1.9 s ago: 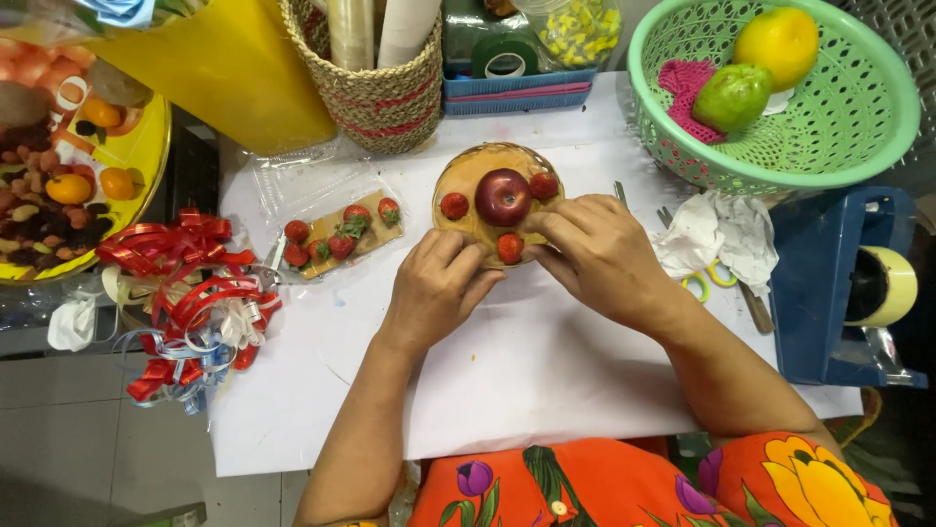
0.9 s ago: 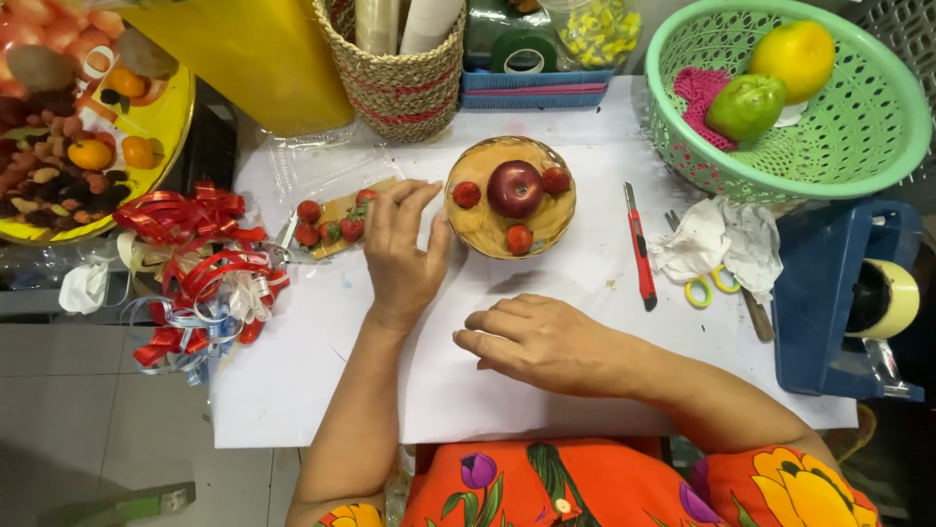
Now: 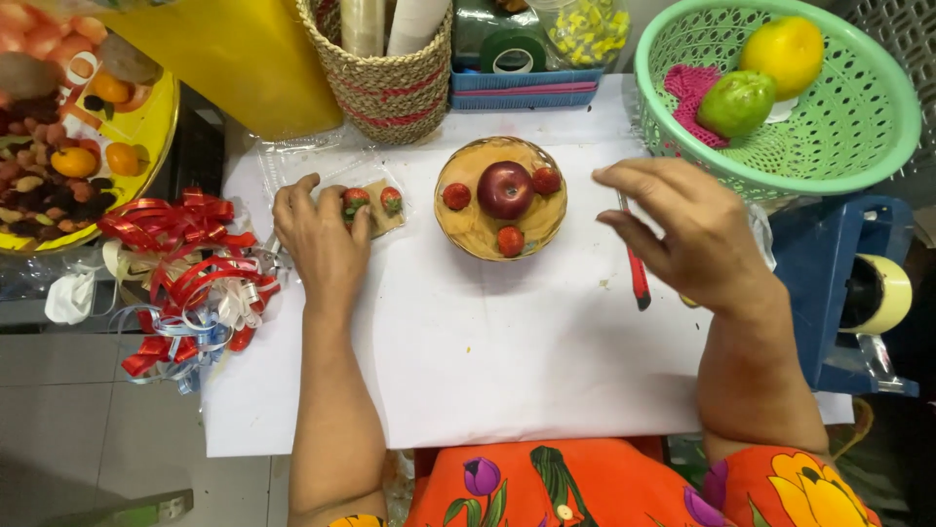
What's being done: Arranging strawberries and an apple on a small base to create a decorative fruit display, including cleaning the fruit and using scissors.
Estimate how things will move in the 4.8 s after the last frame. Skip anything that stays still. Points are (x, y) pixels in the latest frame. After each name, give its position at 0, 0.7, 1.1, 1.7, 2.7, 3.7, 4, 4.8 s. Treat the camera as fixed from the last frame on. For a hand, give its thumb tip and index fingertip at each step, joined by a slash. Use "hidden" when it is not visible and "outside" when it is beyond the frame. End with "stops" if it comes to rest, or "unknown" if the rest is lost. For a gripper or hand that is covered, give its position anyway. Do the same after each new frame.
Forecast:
red strawberry: (354, 201) (410, 196) (456, 225) (467, 246) (489, 255) (506, 122) (491, 130) (487, 146)
crumpled white tissue: (678, 250) (674, 258) (614, 203) (492, 225) (693, 217) stops
left hand: (363, 208)/(343, 198) (412, 212)/(403, 176) (456, 239)/(455, 197) (477, 264)/(458, 182) (485, 274)/(473, 195) (458, 221)/(459, 184) (460, 185)/(475, 156) (472, 173)/(480, 164)
right hand: (600, 213)/(600, 175) (687, 261)/(679, 244) (628, 209)/(625, 211) (508, 226)/(501, 220) (545, 267)/(524, 230) (507, 135)/(504, 106) (495, 141)/(484, 116) (495, 156)/(478, 134)

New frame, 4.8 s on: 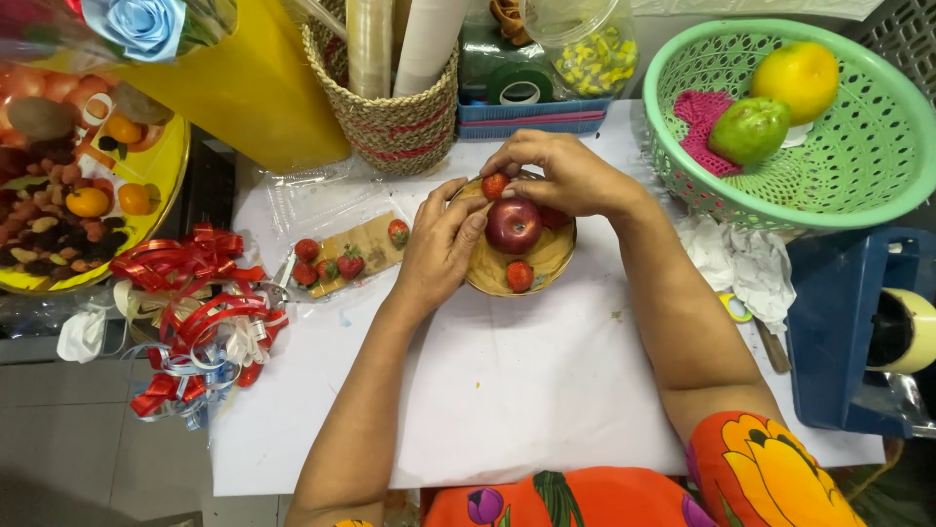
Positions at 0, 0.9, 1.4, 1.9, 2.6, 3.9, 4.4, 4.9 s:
red strawberry: (496, 186) (507, 188) (514, 188) (527, 197) (525, 204) (536, 199) stops
left hand: (481, 213)/(488, 200) (472, 247)/(447, 205) (452, 257)/(437, 206) (449, 255)/(445, 198) (439, 253)/(438, 202) (454, 250)/(451, 210) stops
right hand: (504, 192)/(486, 170) (515, 195)/(498, 174) (530, 197)/(507, 178) (539, 206)/(524, 190) (543, 210)/(526, 196) stops

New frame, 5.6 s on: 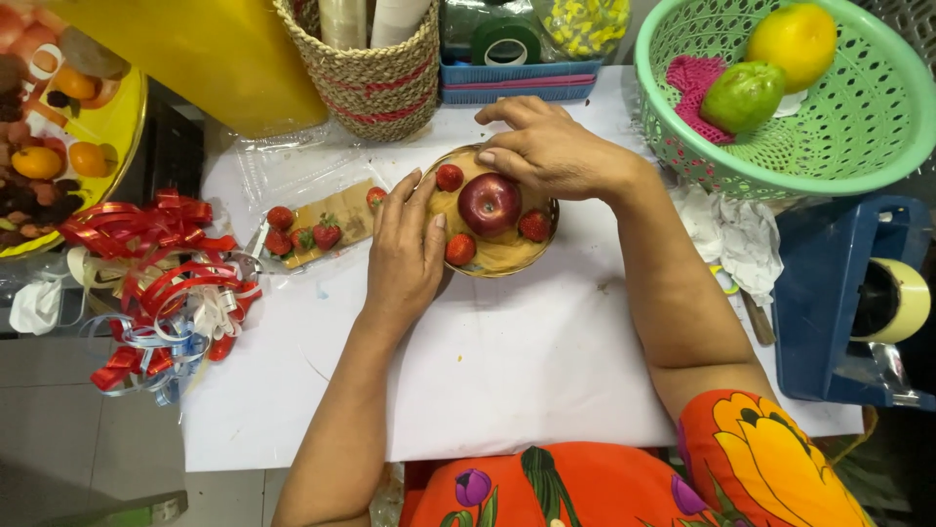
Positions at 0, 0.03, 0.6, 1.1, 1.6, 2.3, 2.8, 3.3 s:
left hand: (435, 215)/(433, 175) (436, 216)/(432, 176) (444, 216)/(436, 182) (442, 216)/(434, 180) (447, 218)/(435, 200) (433, 217)/(422, 192) (419, 198)/(414, 170) (453, 182)/(429, 165)
right hand: (486, 156)/(482, 165) (485, 156)/(483, 165) (472, 146)/(468, 157) (468, 147)/(472, 168) (485, 142)/(494, 160) (494, 156)/(496, 171) (509, 163)/(500, 140) (515, 161)/(507, 136)

